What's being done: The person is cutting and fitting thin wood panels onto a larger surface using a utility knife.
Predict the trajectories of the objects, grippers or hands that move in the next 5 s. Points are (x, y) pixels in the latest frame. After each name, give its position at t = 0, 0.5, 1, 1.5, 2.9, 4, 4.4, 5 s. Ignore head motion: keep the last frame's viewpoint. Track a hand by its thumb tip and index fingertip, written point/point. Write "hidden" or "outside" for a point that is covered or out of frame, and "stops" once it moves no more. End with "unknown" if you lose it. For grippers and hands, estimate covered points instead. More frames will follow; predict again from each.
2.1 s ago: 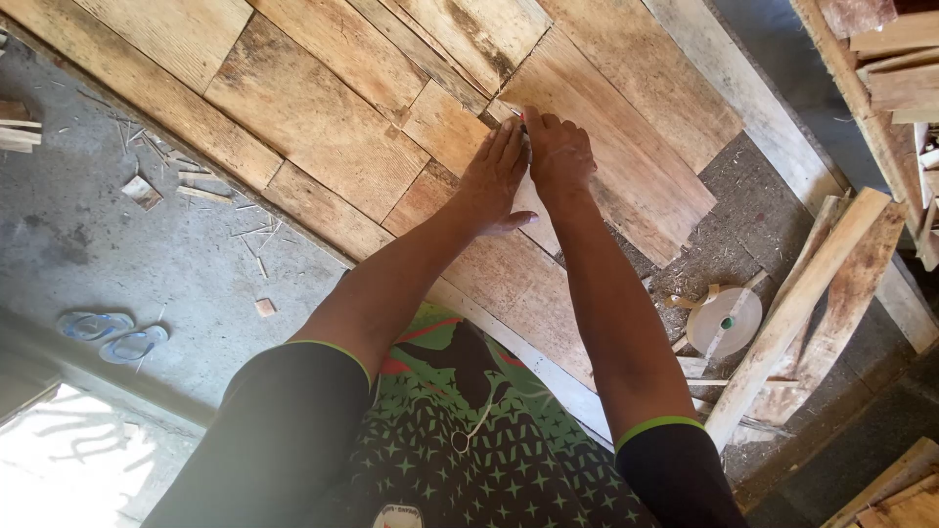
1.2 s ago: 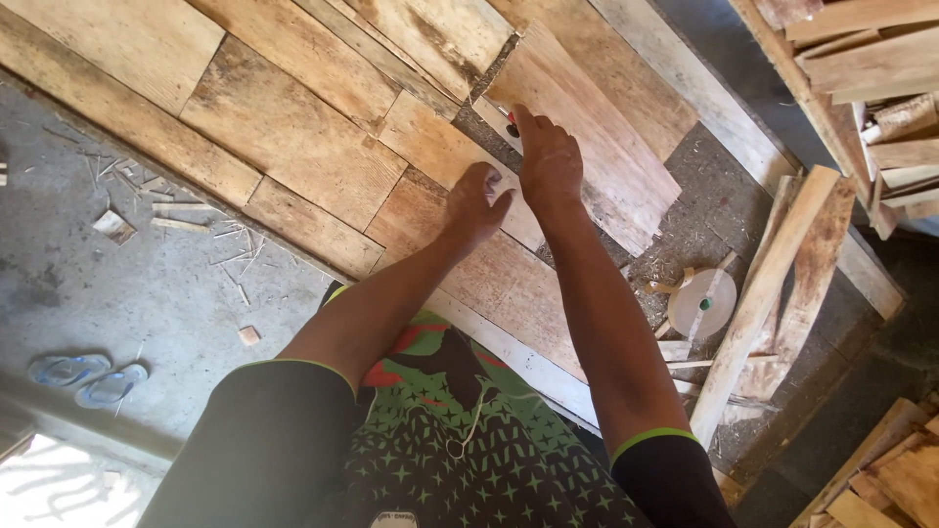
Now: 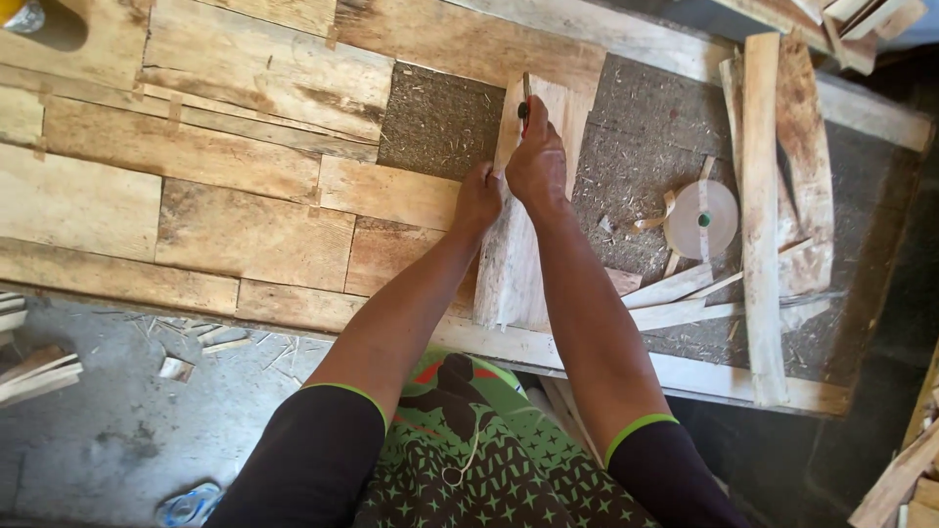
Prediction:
red utility knife: (525, 103) (528, 112) (526, 115) (519, 116) (515, 162) (511, 188) (512, 190) (509, 204)
left hand: (495, 170)/(497, 168) (482, 320)/(495, 262) (476, 315)/(495, 261) (480, 310)/(495, 254) (484, 310)/(503, 248) (486, 309)/(501, 254) (485, 309)/(499, 251) (486, 308)/(500, 245)
right hand: (528, 140)/(537, 94) (519, 158)/(540, 104) (512, 155)/(537, 107) (512, 157)/(535, 113) (515, 204)/(530, 161) (504, 232)/(524, 184) (497, 235)/(522, 187) (497, 238)/(520, 204)

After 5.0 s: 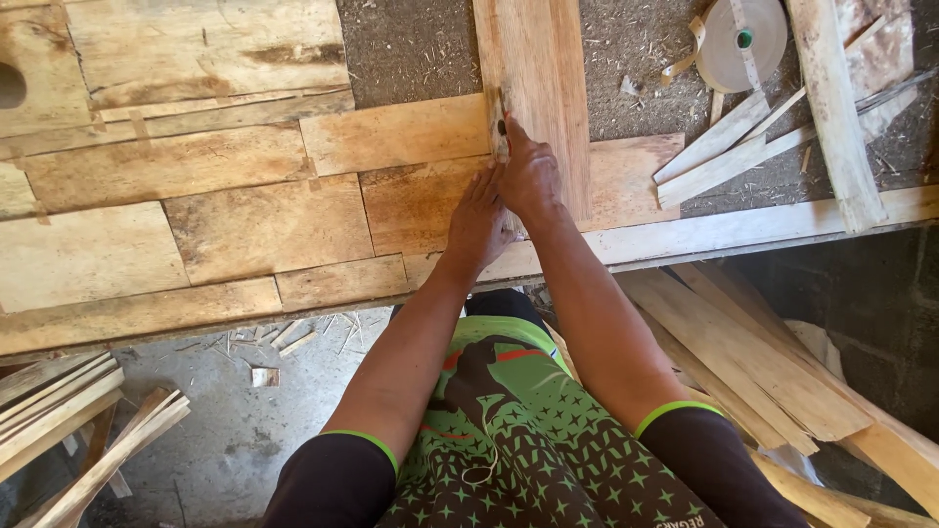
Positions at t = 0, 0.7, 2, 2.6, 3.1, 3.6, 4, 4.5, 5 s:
red utility knife: (505, 120) (508, 141) (521, 185) (524, 215) (524, 213) (525, 227) (529, 246) (529, 252) (545, 238)
right hand: (504, 162)/(516, 115) (513, 180)/(516, 132) (523, 230)/(525, 180) (539, 256)/(529, 211) (538, 254)/(529, 209) (540, 268)/(532, 223) (539, 286)/(533, 237) (544, 292)/(531, 246) (555, 266)/(551, 228)

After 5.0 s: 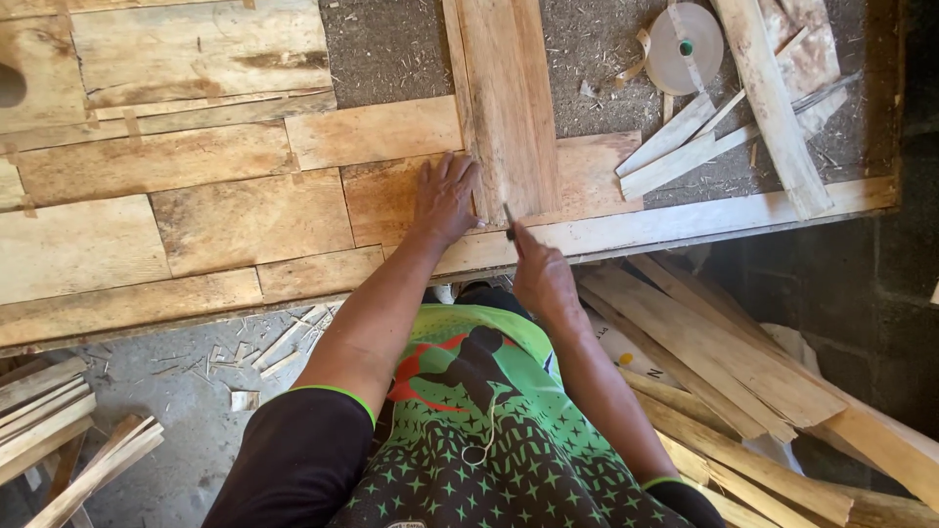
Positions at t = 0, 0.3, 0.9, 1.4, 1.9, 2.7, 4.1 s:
red utility knife: (512, 230) (490, 162) (487, 170) (487, 178) (493, 216) (545, 262) (550, 228)
left hand: (481, 226)/(477, 163) (478, 224)/(477, 171) (477, 224)/(476, 169) (478, 224)/(475, 165) (481, 223)/(474, 163) (488, 208)/(467, 183) (523, 223)/(514, 217)
right hand: (523, 257)/(517, 221) (498, 196)/(499, 154) (496, 202)/(495, 162) (497, 210)/(494, 172) (509, 250)/(498, 213) (546, 274)/(551, 262) (524, 246)/(530, 237)

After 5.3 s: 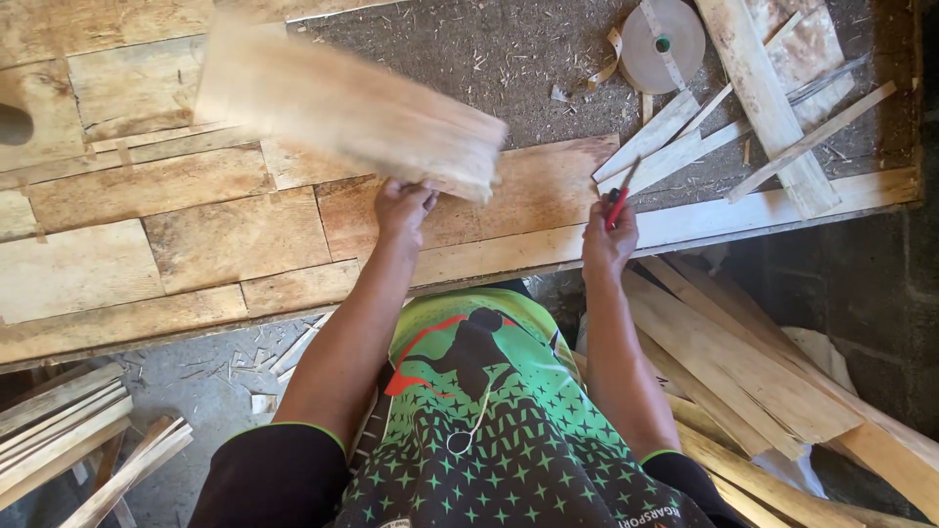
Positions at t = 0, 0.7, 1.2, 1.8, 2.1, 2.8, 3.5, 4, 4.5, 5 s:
red utility knife: (618, 202) (477, 208) (461, 198) (459, 195) (456, 204) (460, 221) (452, 188) (454, 206) (464, 207) (452, 194)
wide wood veneer panel: (352, 110) (336, 178) stops
left hand: (429, 180)/(422, 184) (411, 204)/(405, 207) (438, 207)/(438, 203) (447, 218)/(460, 190) (454, 215)/(459, 185) (448, 215)/(459, 189) (448, 216)/(457, 189) (447, 213)/(457, 182) (451, 220)/(458, 192) (451, 216)/(458, 190)
right hand: (596, 202)/(601, 200) (487, 229)/(493, 190) (477, 221)/(476, 185) (476, 215)/(473, 186) (475, 226)/(469, 194) (480, 245)/(473, 212) (470, 211)/(467, 179) (473, 228)/(466, 196) (481, 227)/(476, 193) (470, 216)/(466, 184)

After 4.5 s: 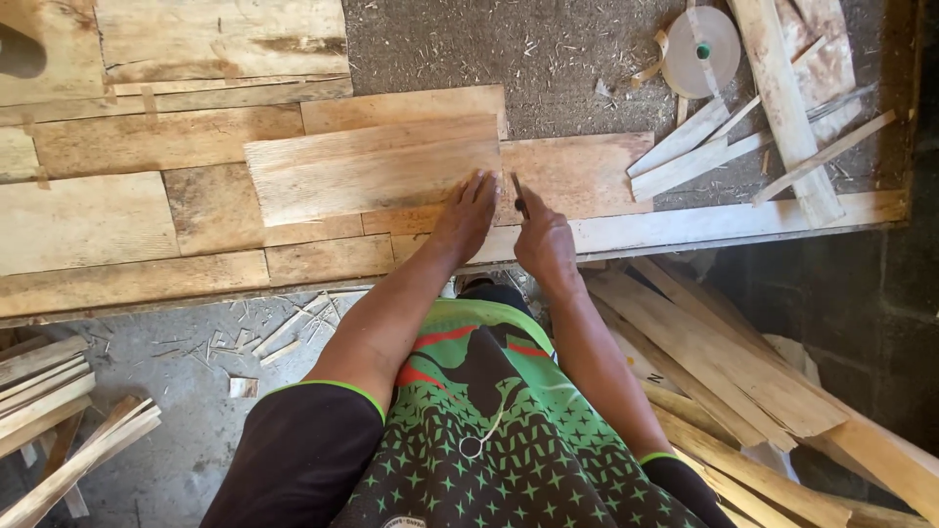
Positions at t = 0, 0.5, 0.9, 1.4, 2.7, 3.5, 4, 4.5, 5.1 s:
red utility knife: (521, 199) (506, 186) (515, 214) (524, 158) (627, 179) (599, 195) stops
wide wood veneer panel: (376, 169) (373, 166) (378, 167) (382, 166) (383, 179) (371, 198) (432, 110) (456, 14) (457, 10)
left hand: (486, 214)/(494, 186) (486, 210)/(494, 184) (484, 211)/(498, 183) (450, 225)/(445, 195) (274, 234)/(264, 234) (264, 249)/(257, 248) (313, 180)/(310, 177) (331, 66)/(332, 69) (333, 61)/(334, 61)
right hand: (527, 222)/(522, 187) (514, 210)/(510, 178) (525, 233)/(518, 206) (519, 196)/(508, 160) (609, 212)/(613, 185) (492, 207)/(493, 192) (564, 109)/(563, 96) (582, 41)/(590, 22) (584, 34)/(585, 22)

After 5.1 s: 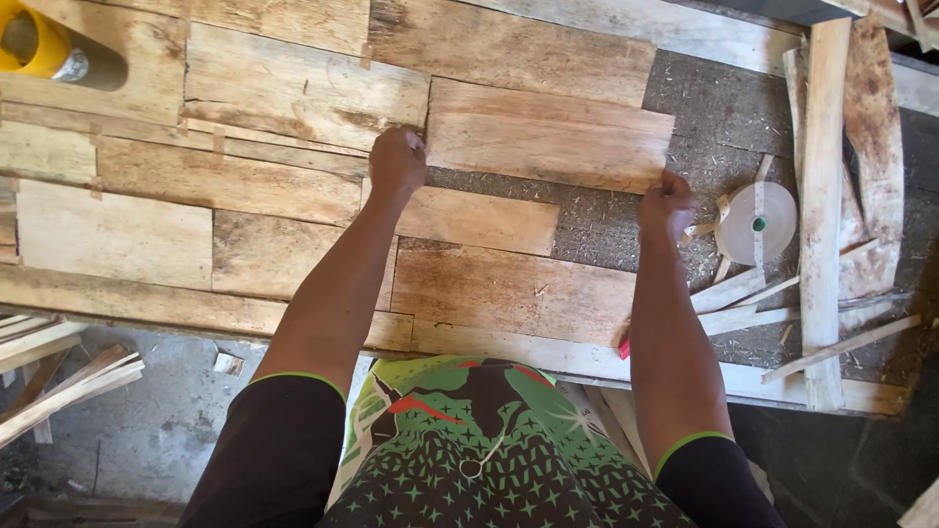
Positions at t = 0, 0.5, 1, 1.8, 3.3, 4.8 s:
wide wood veneer panel: (549, 135) (545, 139) (544, 143) (547, 150) stops
left hand: (418, 148)/(419, 148) (417, 148)/(418, 150) (423, 152)/(418, 152) (419, 161)/(436, 119) stops
right hand: (657, 186)/(661, 175) (658, 190)/(659, 182) (658, 197)/(662, 179) (654, 192)/(661, 186) stops

